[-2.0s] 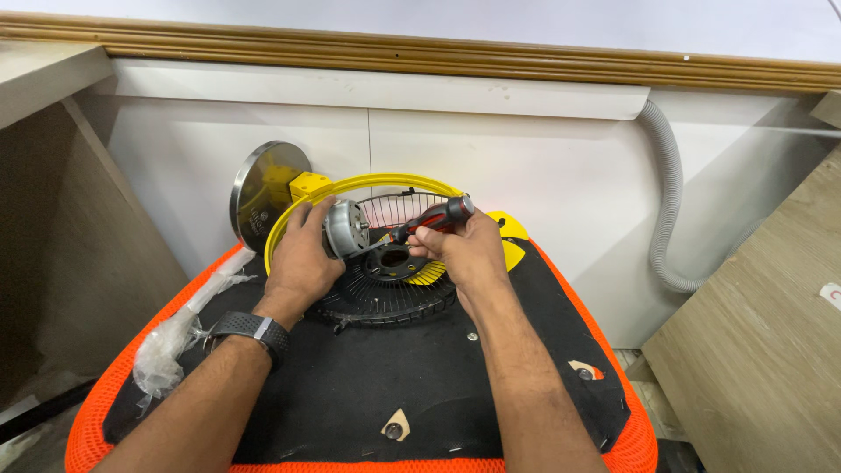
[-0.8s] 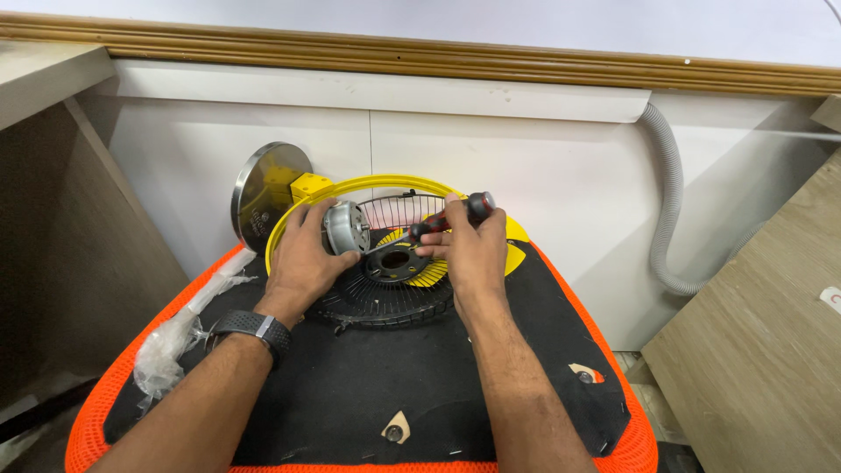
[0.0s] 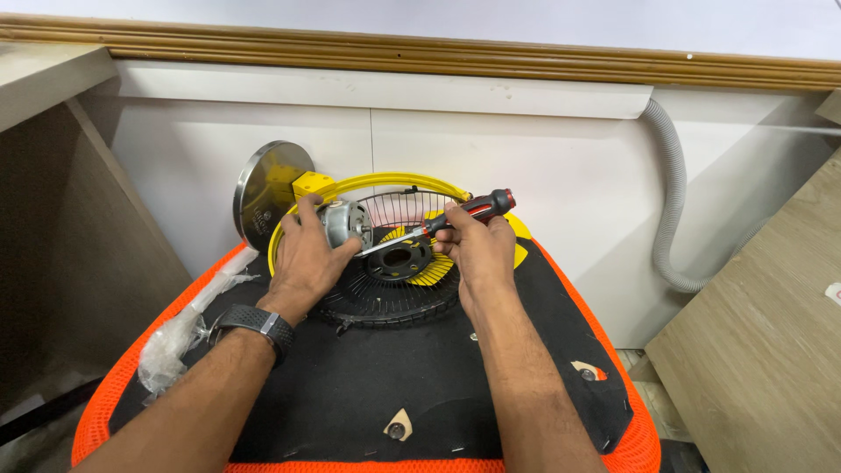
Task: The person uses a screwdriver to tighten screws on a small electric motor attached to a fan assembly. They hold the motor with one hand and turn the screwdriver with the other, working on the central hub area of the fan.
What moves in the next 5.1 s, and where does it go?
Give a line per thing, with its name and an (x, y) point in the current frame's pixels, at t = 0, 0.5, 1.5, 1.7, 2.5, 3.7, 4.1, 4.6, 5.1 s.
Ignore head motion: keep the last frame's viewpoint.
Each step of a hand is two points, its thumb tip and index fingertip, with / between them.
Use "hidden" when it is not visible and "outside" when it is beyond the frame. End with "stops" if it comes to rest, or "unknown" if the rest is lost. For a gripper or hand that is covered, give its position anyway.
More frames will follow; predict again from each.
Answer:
left hand: (358, 244)/(311, 196) (355, 239)/(299, 200) (366, 237)/(305, 213) stops
right hand: (451, 205)/(456, 214) (455, 205)/(461, 214) (458, 205)/(450, 209) (447, 203)/(448, 207) (443, 210)/(450, 206) (432, 215)/(438, 220) (432, 214)/(437, 215) (436, 215)/(443, 209) (433, 222)/(444, 209)

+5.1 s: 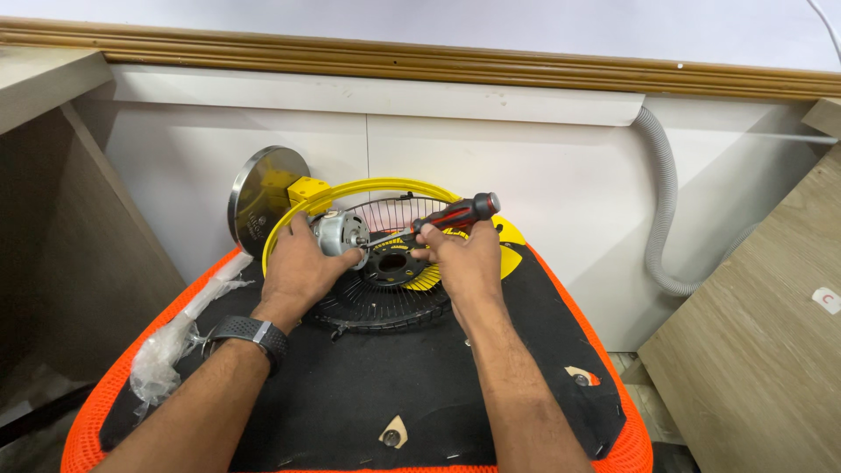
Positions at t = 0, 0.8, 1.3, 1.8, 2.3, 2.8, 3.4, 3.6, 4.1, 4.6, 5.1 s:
right hand: (430, 227)/(440, 214) (432, 218)/(440, 217) (433, 226)/(441, 214) (430, 223)/(436, 224) (437, 225)/(444, 215) (428, 224)/(438, 220) (427, 221)/(439, 217) (430, 222)/(437, 228) (454, 210)/(454, 218) (441, 217)/(442, 223) (443, 215)/(440, 218)

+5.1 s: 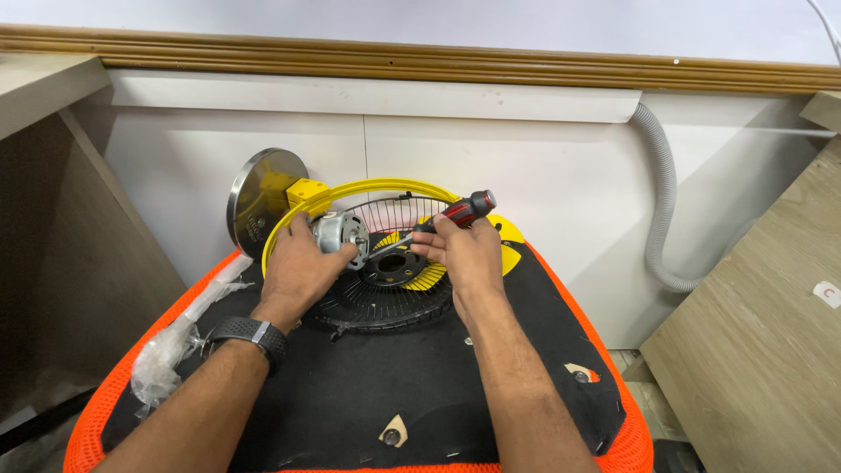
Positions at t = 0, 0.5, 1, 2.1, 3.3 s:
right hand: (440, 214)/(438, 217) (430, 223)/(439, 216) (422, 225)/(432, 224) (421, 223)/(430, 222) (422, 217)/(435, 218)

